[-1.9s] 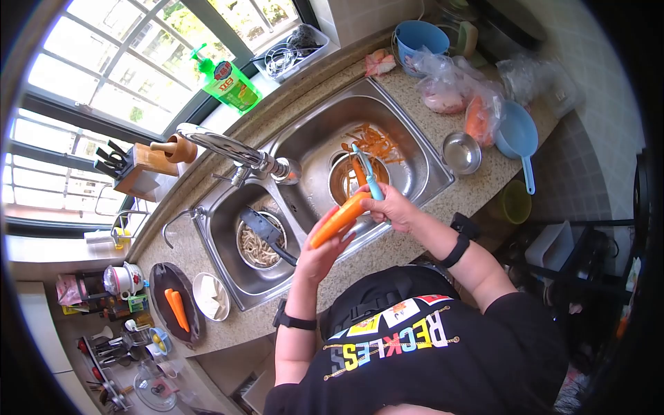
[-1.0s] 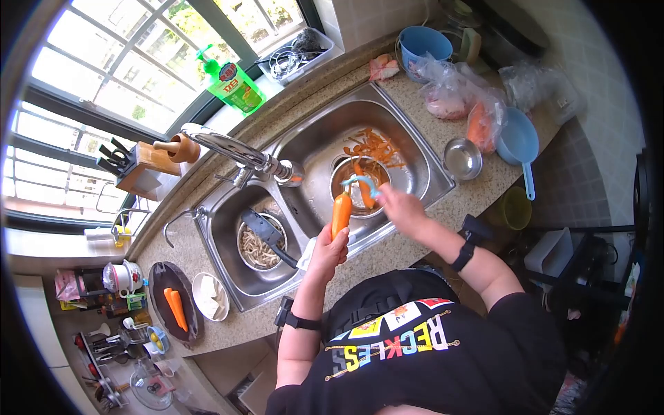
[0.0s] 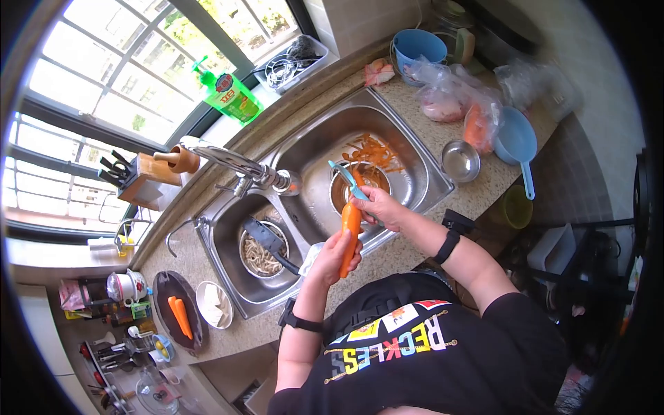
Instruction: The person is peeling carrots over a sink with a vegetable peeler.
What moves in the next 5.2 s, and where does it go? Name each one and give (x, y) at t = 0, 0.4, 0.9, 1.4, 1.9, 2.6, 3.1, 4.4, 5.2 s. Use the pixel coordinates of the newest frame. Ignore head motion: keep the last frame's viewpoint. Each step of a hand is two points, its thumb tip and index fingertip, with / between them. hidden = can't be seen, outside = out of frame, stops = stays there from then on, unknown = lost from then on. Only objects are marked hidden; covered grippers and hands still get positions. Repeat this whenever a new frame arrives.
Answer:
shorter orange carrot: (350, 239) (344, 223) (340, 226) (336, 219) (341, 222) (341, 224) (334, 227) (270, 211) (234, 196)
light blue vegetable peeler: (352, 184) (377, 182) (358, 189) (366, 183) (348, 182) (372, 184) (349, 216) (380, 197) (368, 199)
left hand: (352, 229)/(360, 230) (349, 228)/(353, 229) (349, 232)/(340, 226) (341, 224)/(335, 224) (348, 229)/(334, 219) (350, 230)/(348, 227) (342, 231)/(331, 228) (278, 218)/(269, 215) (235, 206)/(226, 199)
right hand: (352, 195)/(353, 200) (383, 186)/(389, 185) (371, 201)/(378, 198) (375, 196)/(380, 192) (353, 193)/(354, 196) (379, 188)/(386, 190) (363, 212)/(370, 207) (387, 202)/(386, 203) (338, 253)/(336, 238)

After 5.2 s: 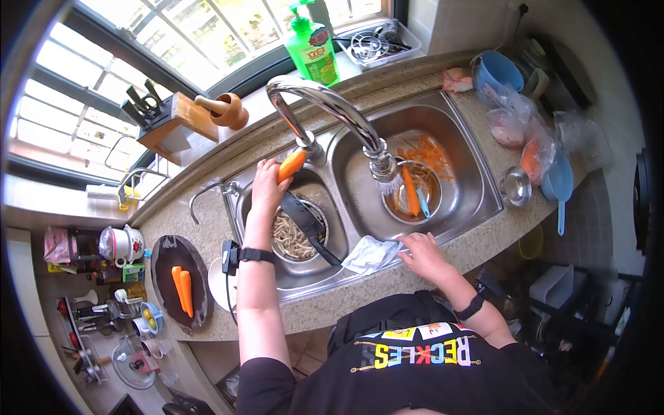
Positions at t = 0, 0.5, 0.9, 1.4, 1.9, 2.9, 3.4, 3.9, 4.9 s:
shorter orange carrot: (290, 166) (401, 170) (385, 198) (308, 217) (286, 236) (397, 230) (428, 226) (435, 219) (418, 213)
black cleaver knife: (305, 221) (305, 221) (305, 221) (299, 223) (304, 222) (421, 257) (435, 247) (440, 230) (430, 204)
left hand: (290, 178)/(281, 168) (393, 148)/(405, 165) (382, 188)/(389, 189) (312, 222)/(311, 204) (293, 243)/(289, 224) (404, 250)/(397, 241) (433, 243)/(421, 254) (440, 243)/(431, 249) (426, 218)/(420, 209)
right hand: (400, 251)/(400, 235) (418, 262)/(417, 247) (403, 272)/(400, 257) (326, 265)/(329, 258) (317, 248)/(319, 236) (445, 266)/(449, 250) (458, 247)/(463, 242) (462, 232)/(466, 226) (452, 214)/(453, 210)

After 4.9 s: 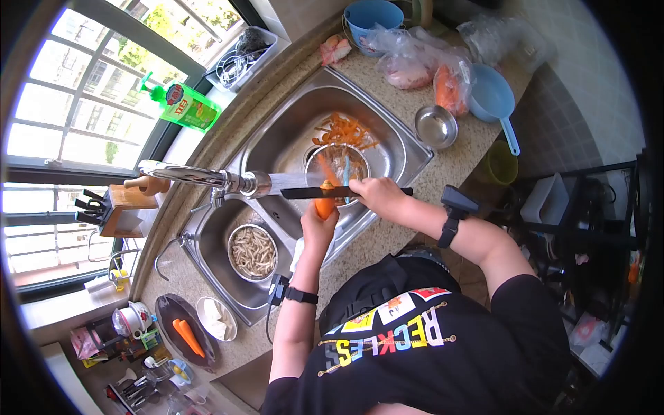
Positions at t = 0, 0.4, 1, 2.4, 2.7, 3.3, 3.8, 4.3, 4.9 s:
shorter orange carrot: (325, 203) (303, 190) (290, 174) (296, 218) (310, 204) (298, 179) (220, 221) (203, 212) (211, 302)
black cleaver knife: (328, 192) (347, 165) (353, 177) (322, 207) (319, 185) (344, 166) (360, 180) (356, 197) (314, 222)
left hand: (335, 204)/(327, 198) (314, 182)/(311, 181) (265, 167)/(269, 163) (287, 200)/(293, 194) (296, 195)/(305, 192) (277, 168)/(287, 168) (208, 209)/(210, 210) (193, 201)/(195, 199) (216, 303)/(208, 299)
right hand: (358, 190)/(358, 185) (364, 181)/(370, 179) (372, 195)/(378, 194) (355, 201)/(352, 197) (354, 196)/(352, 189) (358, 189)/(358, 178) (369, 203)/(367, 196) (366, 218)/(366, 215) (330, 243)/(328, 235)

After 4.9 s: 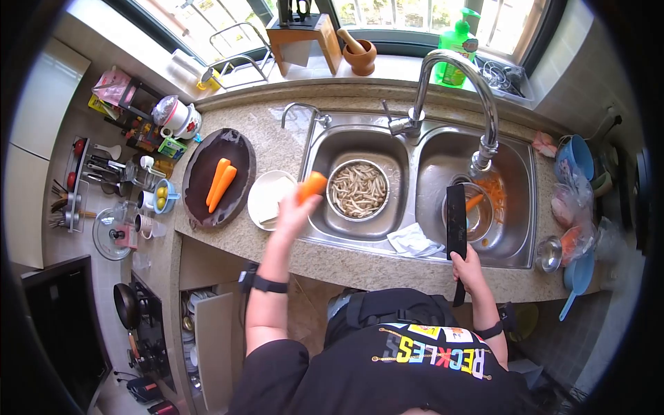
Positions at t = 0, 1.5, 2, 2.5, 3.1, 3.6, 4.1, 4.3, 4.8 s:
shorter orange carrot: (310, 188) (228, 186) stops
long orange carrot: (473, 202) (473, 202) (473, 202) (473, 202) (464, 218) (474, 218) (462, 205) (465, 211) (469, 214)
light blue vegetable peeler: (469, 204) (469, 204) (469, 204) (469, 204) (473, 208) (488, 207) (504, 215) (488, 225) (505, 222)
black cleaver knife: (456, 227) (380, 210) stops
left hand: (318, 194)/(311, 183) (257, 182)/(248, 172) (400, 205)/(403, 194) (460, 235)/(461, 230) (455, 239)/(456, 236) (466, 222)/(468, 228) (454, 198)/(461, 209) (452, 205)/(461, 218) (456, 203)/(466, 223)
right hand: (452, 251)/(453, 245) (386, 230)/(387, 221) (452, 218)/(450, 218) (472, 199)/(469, 192) (476, 222)/(476, 217) (473, 219)/(474, 226) (492, 228)/(490, 228) (480, 239)/(482, 231) (495, 231)/(494, 232)

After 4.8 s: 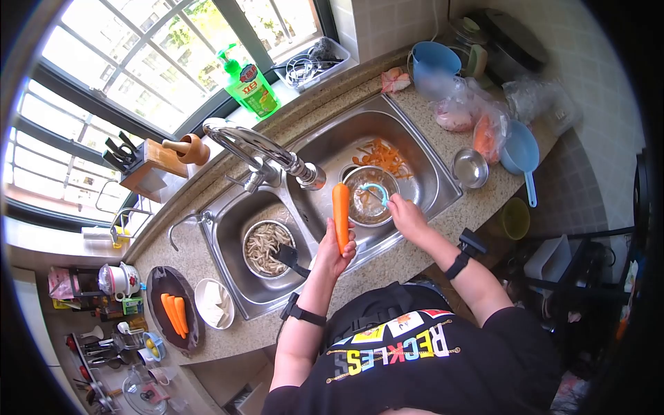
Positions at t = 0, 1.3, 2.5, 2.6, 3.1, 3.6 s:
long orange carrot: (341, 217) (345, 215) (354, 217) (348, 218) (358, 220) (363, 214)
light blue vegetable peeler: (382, 194) (364, 198) (387, 192) (385, 188) (383, 181) (379, 176)
left hand: (326, 215)/(350, 222) (330, 215)/(351, 217) (335, 219)/(360, 228) (334, 219)/(358, 226) (344, 224)/(364, 233) (344, 223)/(365, 228)
right hand: (387, 203)/(389, 203) (379, 209)/(380, 204) (393, 196)/(397, 196) (391, 200)/(395, 199) (385, 185)/(390, 184) (378, 175)/(374, 185)

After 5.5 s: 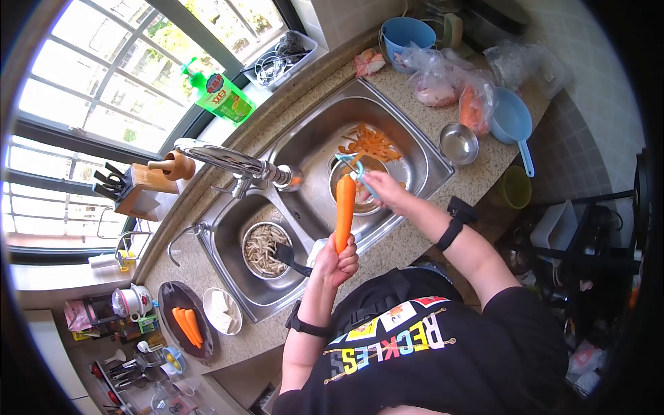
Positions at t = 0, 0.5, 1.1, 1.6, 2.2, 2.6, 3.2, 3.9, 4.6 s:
light blue vegetable peeler: (358, 169) (350, 183) (372, 175) (374, 167) (377, 179) (358, 186) (375, 176) (346, 209) (367, 179)
left hand: (339, 228)/(349, 241) (328, 223)/(348, 231) (325, 222)/(341, 232) (335, 227)/(343, 239) (340, 229)/(345, 244) (342, 231)/(343, 246) (317, 218)/(339, 219) (351, 227)/(350, 228) (345, 229)/(334, 229)
right hand: (360, 173)/(358, 185) (357, 192)/(359, 194) (378, 190)/(384, 190) (378, 177)/(385, 175) (379, 181)/(386, 180) (373, 200)/(379, 196) (366, 179)/(366, 185) (363, 204)/(366, 199) (376, 191)/(381, 187)

